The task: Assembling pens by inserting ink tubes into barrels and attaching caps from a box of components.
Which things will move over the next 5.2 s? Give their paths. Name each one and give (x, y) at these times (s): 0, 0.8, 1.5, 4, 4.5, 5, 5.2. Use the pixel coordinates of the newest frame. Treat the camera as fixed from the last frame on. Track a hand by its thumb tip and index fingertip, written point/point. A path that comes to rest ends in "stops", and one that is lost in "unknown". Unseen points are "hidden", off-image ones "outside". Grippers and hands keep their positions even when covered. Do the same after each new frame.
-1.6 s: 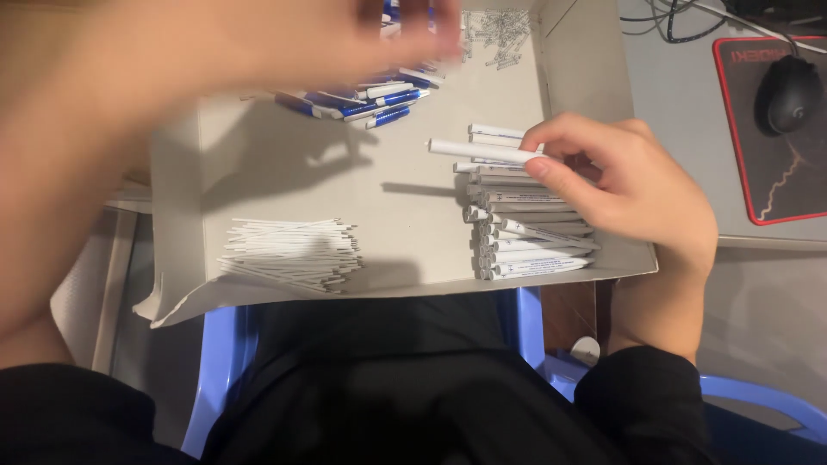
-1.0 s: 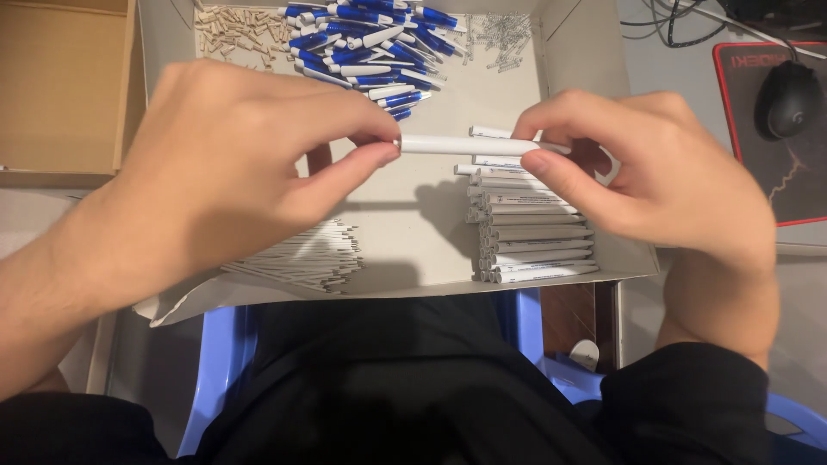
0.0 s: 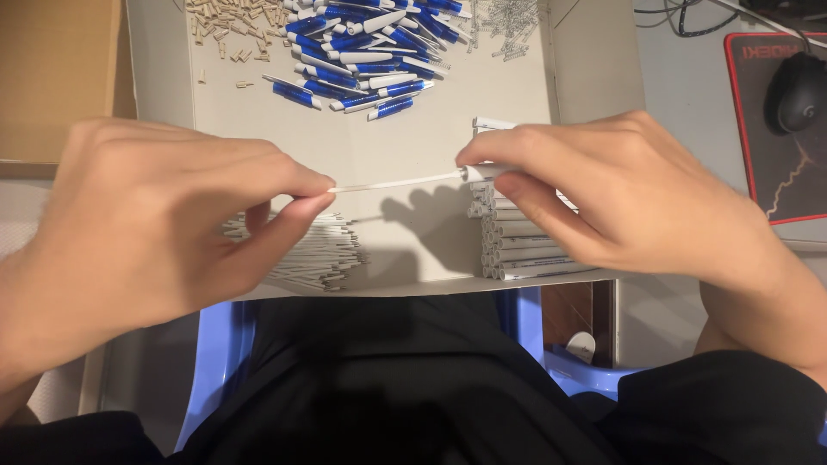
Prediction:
white pen barrel: (491, 171) (523, 190) (489, 220) hidden hidden hidden hidden
thin white ink tube: (395, 183) (403, 192) (421, 214) (308, 222) stops
left hand: (312, 183)/(315, 208) (323, 188)/(329, 212) (385, 203)/(378, 213) unknown
right hand: (513, 174)/(475, 159) (509, 185)/(495, 185) (480, 213)/(480, 203) (540, 263)/(526, 250) (532, 172)/(512, 172) (369, 81)/(371, 79) (426, 49)/(416, 50)

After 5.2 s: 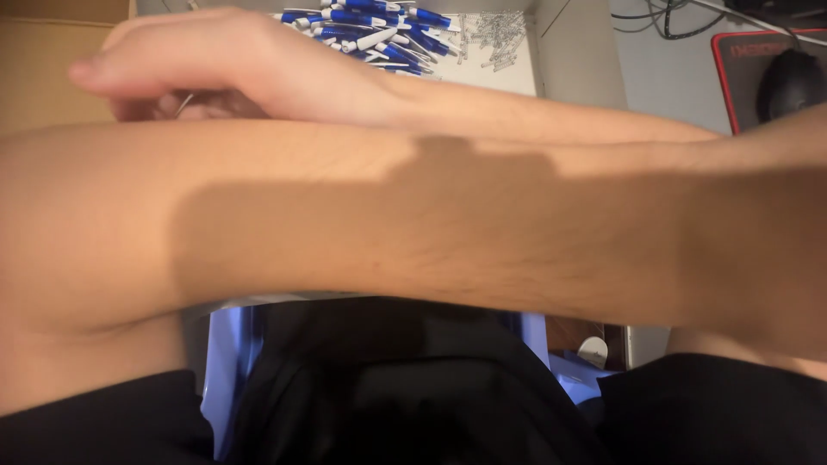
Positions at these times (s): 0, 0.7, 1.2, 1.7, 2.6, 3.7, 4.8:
white pen barrel: hidden (427, 127) (436, 151) (440, 151) (443, 153) (434, 165) (428, 164)
blue pen cap with white clip: hidden (326, 131) (353, 164) (357, 161) (367, 159) (354, 172) (342, 169)
left hand: (480, 88)/(552, 103) (359, 143)/(350, 123) (340, 183)/(340, 156) (338, 160)/(351, 153) (357, 158)/(359, 149) (345, 173)/(333, 181) (333, 176)/(333, 167)
right hand: (413, 66)/(405, 67) (544, 98)/(489, 117) (477, 153)/(467, 163) (474, 155)/(463, 157) (491, 148)/(498, 177) (481, 165)/(481, 167) (485, 164)/(479, 172)

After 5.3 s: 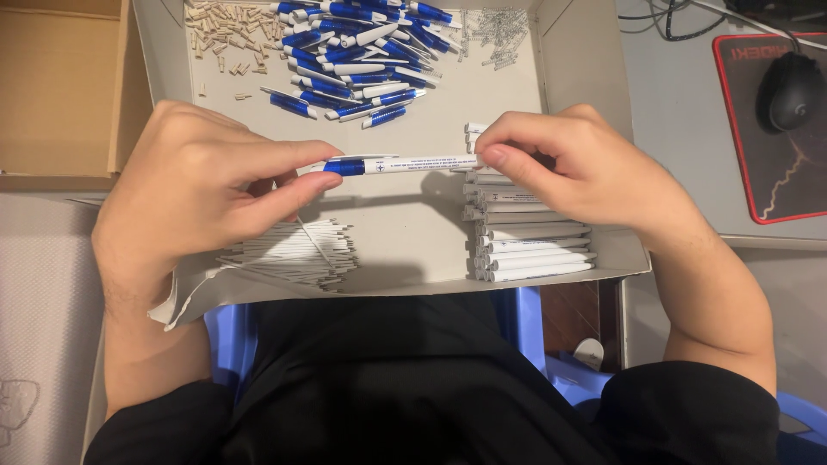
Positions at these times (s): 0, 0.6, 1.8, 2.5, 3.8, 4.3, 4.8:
right hand: (488, 158)/(486, 167) (492, 155)/(482, 172) (491, 157)/(481, 172) (486, 165)/(483, 173) (483, 167)/(481, 172) (480, 179)/(477, 161) (478, 183)/(482, 165)

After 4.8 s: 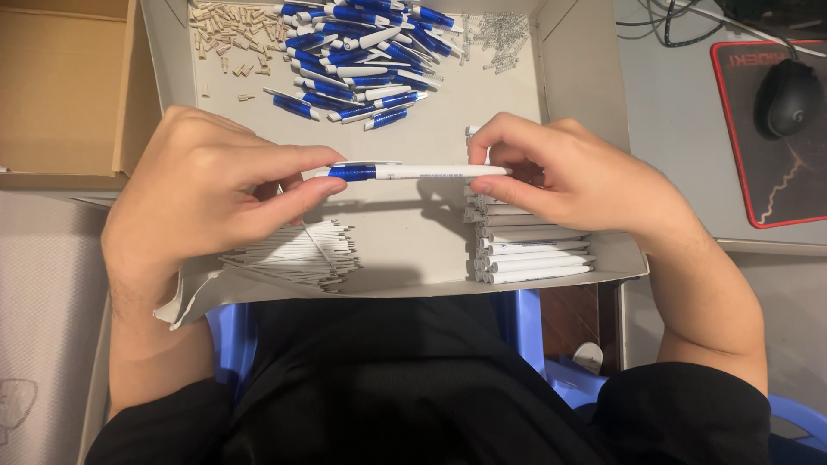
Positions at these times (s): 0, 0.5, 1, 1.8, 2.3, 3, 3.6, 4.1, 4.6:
white pen barrel: (439, 171) (439, 172) (441, 172) (440, 176) (446, 173) (467, 127) (494, 127) (482, 139) (482, 141)
blue pen cap with white clip: (349, 172) (350, 172) (350, 173) (352, 175) (354, 173) (346, 151) (271, 10) hidden hidden
left hand: (333, 178)/(331, 169) (333, 179)/(332, 170) (334, 180)/(332, 171) (334, 179)/(332, 171) (333, 179)/(331, 173) (323, 159)/(333, 140) (247, 22)/(226, 30) unknown
right hand: (478, 186)/(483, 168) (481, 182)/(476, 176) (477, 189)/(474, 166) (482, 180)/(459, 168) (480, 188)/(478, 174) (492, 155)/(491, 151) (522, 153)/(523, 150) (516, 159)/(517, 154) (515, 161)/(515, 155)

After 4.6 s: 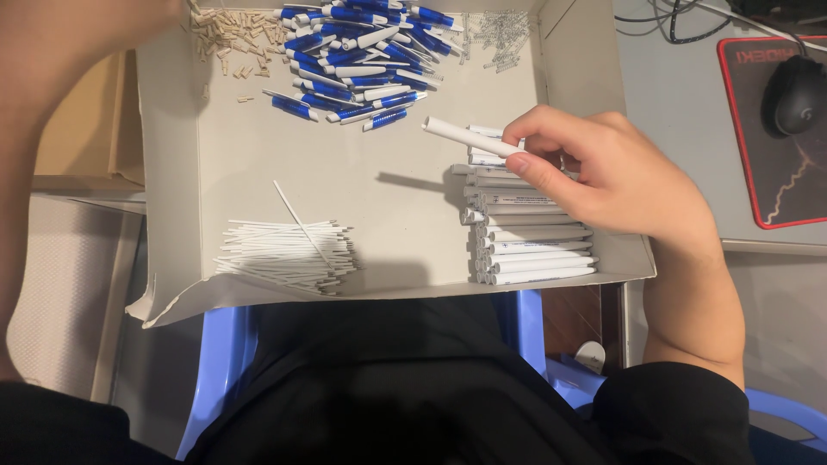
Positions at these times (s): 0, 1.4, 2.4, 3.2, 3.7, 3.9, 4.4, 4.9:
white pen barrel: (481, 141) (477, 146) (478, 156) (441, 194) (452, 187) (469, 187) (501, 183) (516, 186)
thin white ink tube: hidden hidden hidden hidden (412, 192) (409, 195) (401, 198) (395, 199)
left hand: (101, 42)/(84, 39) (159, 70)/(149, 53) (365, 78)/(365, 46) (418, 203)/(388, 212) (376, 197)/(320, 219) (358, 201)/(295, 228) (309, 202)/(248, 234) (293, 206)/(239, 238)
right hand: (514, 161)/(515, 154) (512, 164)/(514, 157) (511, 169)/(508, 162) (454, 194)/(458, 178) (478, 186)/(438, 163) (484, 186)/(462, 174) (514, 186)/(494, 172) (504, 201)/(508, 183)

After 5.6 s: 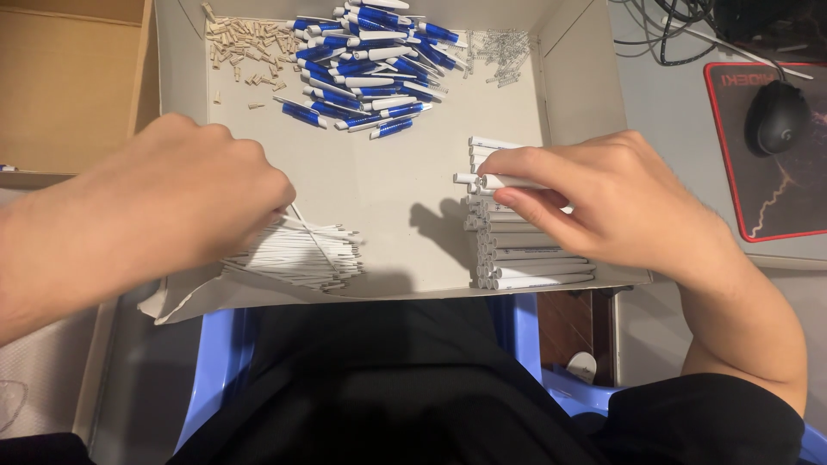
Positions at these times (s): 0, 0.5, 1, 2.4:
left hand: (222, 203)/(221, 224) (200, 202)/(215, 229) (315, 199)/(283, 199) (424, 211)/(423, 238)

